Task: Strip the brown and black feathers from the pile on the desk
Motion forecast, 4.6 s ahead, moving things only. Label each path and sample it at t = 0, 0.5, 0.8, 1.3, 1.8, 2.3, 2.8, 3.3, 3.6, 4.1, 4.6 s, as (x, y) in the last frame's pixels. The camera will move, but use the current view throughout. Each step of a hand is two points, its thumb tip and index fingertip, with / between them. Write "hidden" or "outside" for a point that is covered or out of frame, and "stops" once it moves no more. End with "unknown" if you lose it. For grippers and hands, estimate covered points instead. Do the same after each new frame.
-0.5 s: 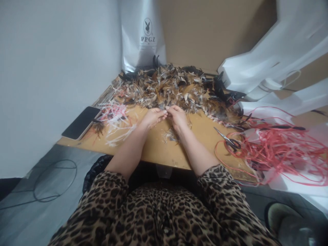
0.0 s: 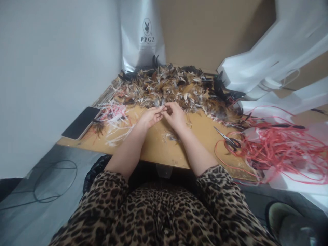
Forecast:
small bunch of grey-brown feathers: (158, 105) (159, 105) (163, 107) (163, 106) (154, 100) (154, 101) (157, 103) (159, 106) (160, 107) (161, 107) (147, 98)
dark brown feather: hidden hidden hidden hidden (172, 110) (166, 110) (168, 113) (172, 118) (172, 118) (171, 116) hidden
left hand: (163, 107)/(164, 107) (165, 109)/(165, 110) (169, 112)/(168, 115) (169, 111)/(168, 114) (160, 102)/(160, 105) (159, 103)/(159, 104) (163, 106)/(164, 107) (165, 110)/(164, 112) (167, 112)/(165, 114) (167, 112)/(165, 115) (154, 100)/(153, 102)
right hand: (164, 112)/(164, 106) (165, 112)/(165, 109) (167, 107)/(169, 111) (166, 106)/(170, 109) (173, 108)/(172, 109) (170, 112)/(168, 113) (168, 113)/(168, 113) (170, 110)/(170, 110) (169, 110)/(169, 111) (171, 108)/(171, 108) (173, 107)/(173, 107)

